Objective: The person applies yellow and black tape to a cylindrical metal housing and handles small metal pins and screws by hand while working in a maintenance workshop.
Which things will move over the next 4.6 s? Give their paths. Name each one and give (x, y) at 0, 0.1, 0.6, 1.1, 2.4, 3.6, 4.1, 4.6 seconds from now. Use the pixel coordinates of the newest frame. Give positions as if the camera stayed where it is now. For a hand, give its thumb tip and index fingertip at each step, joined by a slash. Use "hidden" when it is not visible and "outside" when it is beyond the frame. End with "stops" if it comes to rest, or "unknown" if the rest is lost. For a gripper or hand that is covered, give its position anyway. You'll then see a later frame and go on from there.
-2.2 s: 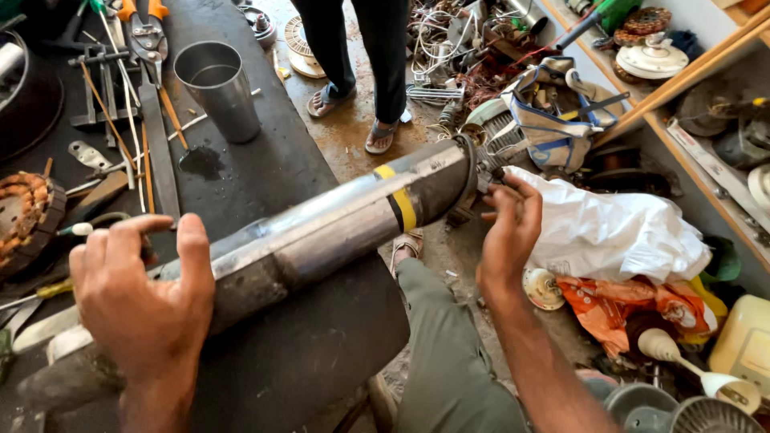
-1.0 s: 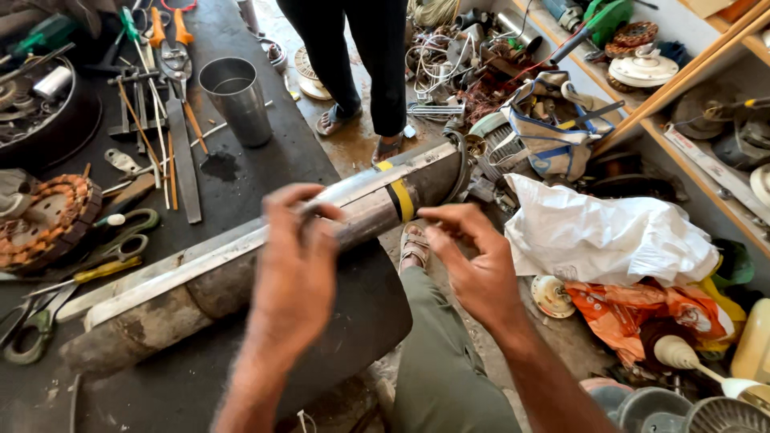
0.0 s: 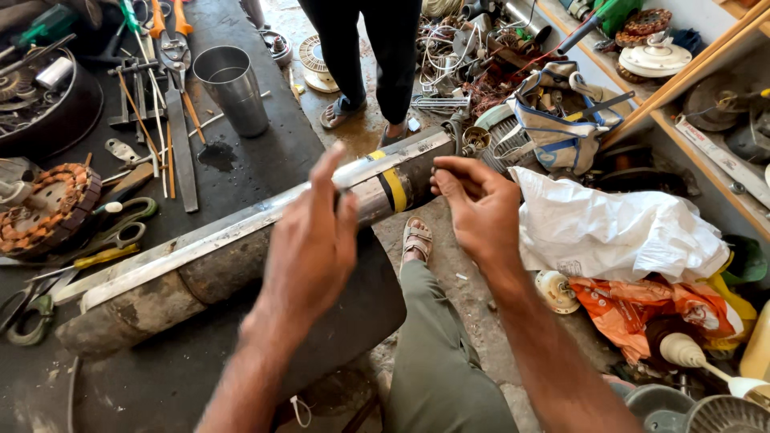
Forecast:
small black lump: (338, 196) (315, 161) hidden hidden hidden hidden hidden hidden
left hand: (352, 199)/(336, 150) (322, 165)/(310, 120) (310, 172)/(290, 133) (305, 172)/(283, 131) (302, 176)/(276, 133) (298, 177)/(272, 134) stops
right hand: (439, 173)/(435, 159) (426, 171)/(426, 154) (414, 173)/(418, 165) (420, 211)/(404, 176) (429, 191)/(406, 156) (433, 197)/(407, 163) (423, 219)/(392, 175) (421, 221)/(397, 174)

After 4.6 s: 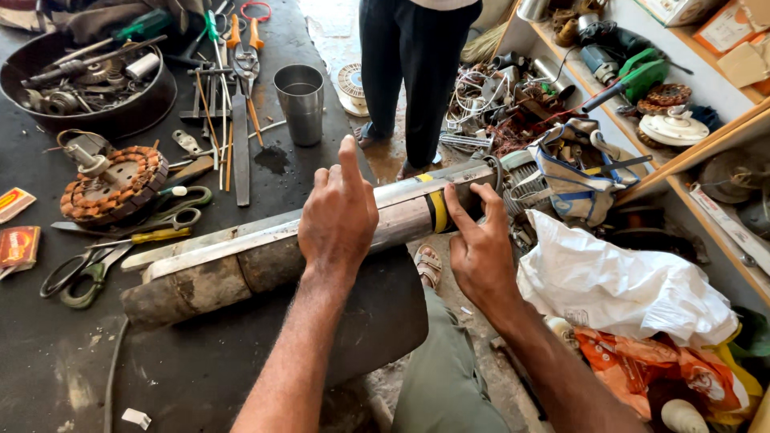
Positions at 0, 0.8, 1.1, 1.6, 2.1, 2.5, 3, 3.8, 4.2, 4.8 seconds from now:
left hand: (362, 181)/(343, 138) (50, 309)/(18, 297) (71, 293)/(63, 277) (230, 185)/(214, 157) (225, 186)/(206, 163) (288, 177)/(281, 157) (313, 168)/(302, 145) stops
right hand: (463, 237)/(448, 190) (429, 251)/(439, 185) (430, 252)/(448, 184) (404, 240)/(412, 173) (350, 253)/(360, 192) (435, 254)/(447, 216) (453, 179)/(494, 146) (450, 183)/(488, 143) (454, 178)/(485, 146) (449, 191)/(488, 148)

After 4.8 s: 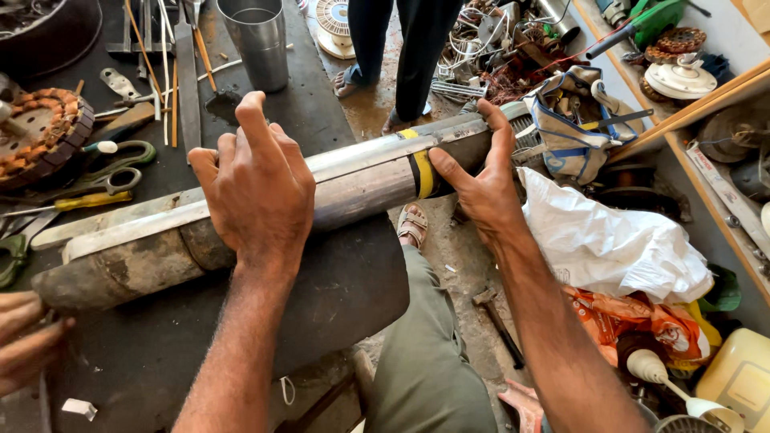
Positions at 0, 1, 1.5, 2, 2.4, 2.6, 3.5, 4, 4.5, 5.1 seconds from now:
small black lump: hidden (305, 156) (299, 159) (296, 156) (298, 147) (301, 145) (303, 141) (303, 139) (301, 135) (300, 132)
left hand: (273, 126)/(255, 95) (320, 162)/(288, 102) (313, 163)/(287, 96) (314, 160)/(283, 93) (316, 150)/(283, 87) (317, 147)/(286, 88) (315, 142)/(290, 87) (314, 144)/(290, 83) (311, 138)/(284, 78) (310, 138)/(277, 77)
right hand: (435, 154)/(481, 103) (425, 177)/(427, 150) (312, 148)/(317, 140) (427, 156)/(420, 146) (451, 177)/(458, 162) (447, 171)/(454, 157) (447, 216)/(444, 167) (440, 227)/(439, 184) (440, 145)/(497, 95) (439, 128)/(499, 104)

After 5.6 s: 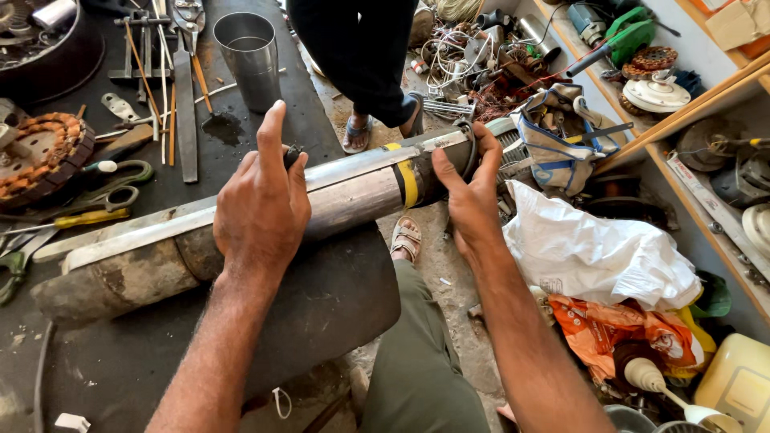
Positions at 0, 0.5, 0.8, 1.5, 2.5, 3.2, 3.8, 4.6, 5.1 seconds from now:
small black lump: (291, 156) (289, 158) (288, 152) (288, 157) (169, 186) (185, 170) (191, 172) (226, 148) hidden
left hand: (300, 161)/(270, 108) (299, 159)/(266, 104) (299, 158)/(266, 102) (299, 156)/(266, 98) (183, 169)/(128, 155) (190, 158)/(167, 146) (196, 161)/(178, 150) (229, 145)/(212, 128) (309, 124)/(292, 100)
right hand: (438, 153)/(472, 126) (429, 166)/(466, 129) (421, 169)/(476, 131) (430, 168)/(465, 132) (210, 134)/(258, 128) (473, 159)/(485, 144) (433, 152)/(470, 123) (419, 156)/(465, 118) (420, 157)/(498, 105)

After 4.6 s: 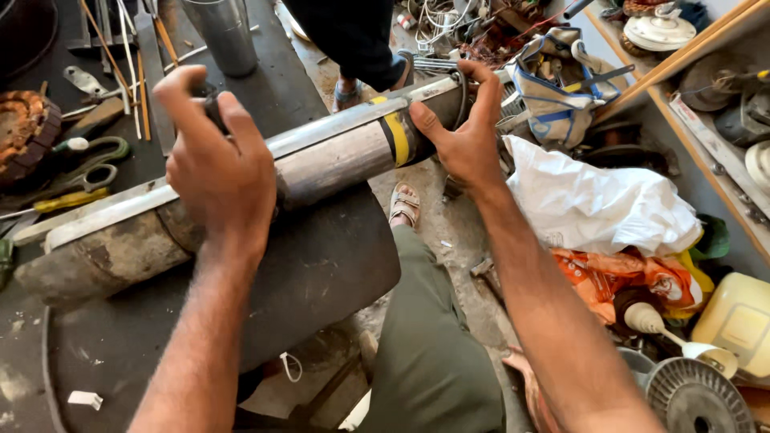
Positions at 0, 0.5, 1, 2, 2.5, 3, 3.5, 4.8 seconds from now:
left hand: (216, 102)/(197, 84) (298, 78)/(279, 53) (293, 81)/(273, 53) (293, 83)/(274, 54) (294, 83)/(273, 53) (294, 83)/(272, 51) (294, 79)/(273, 48) (289, 85)/(268, 55)
right hand: (416, 108)/(463, 64) (417, 110)/(496, 48) (432, 68)/(481, 37) (426, 106)/(474, 52) (428, 106)/(471, 55) (437, 97)/(472, 56) (429, 111)/(474, 62) (413, 122)/(469, 61)

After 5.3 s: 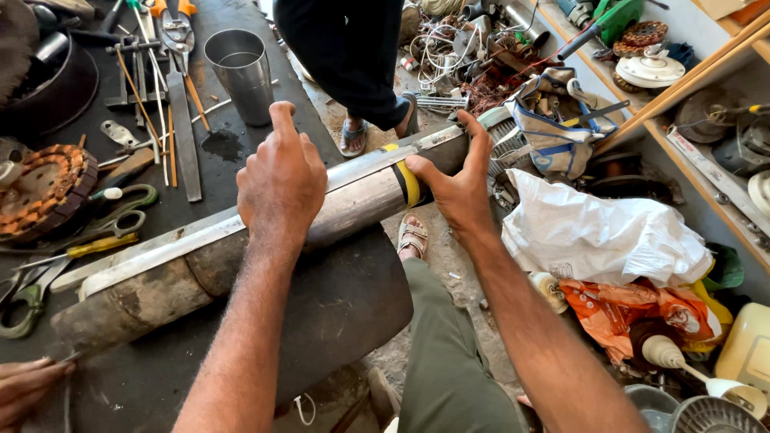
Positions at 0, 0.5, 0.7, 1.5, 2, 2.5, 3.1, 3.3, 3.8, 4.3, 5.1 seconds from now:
small black lump: hidden hidden hidden hidden hidden hidden hidden hidden hidden (320, 147) (218, 133)
left hand: (300, 139)/(283, 112) (301, 140)/(283, 113) (302, 140)/(285, 113) (304, 140)/(284, 114) (300, 142)/(281, 112) (304, 144)/(284, 116) (306, 131)/(286, 101) (304, 138)/(285, 109) (306, 138)/(284, 104) (332, 148)/(298, 73) (238, 107)/(145, 87)
right hand: (413, 160)/(461, 113) (433, 151)/(454, 117) (425, 156)/(453, 117) (437, 151)/(455, 120) (433, 163)/(450, 129) (445, 176)/(456, 137) (427, 167)/(467, 120) (443, 161)/(461, 125) (444, 170)/(455, 136) (322, 136)/(323, 126) (346, 111)/(340, 107)

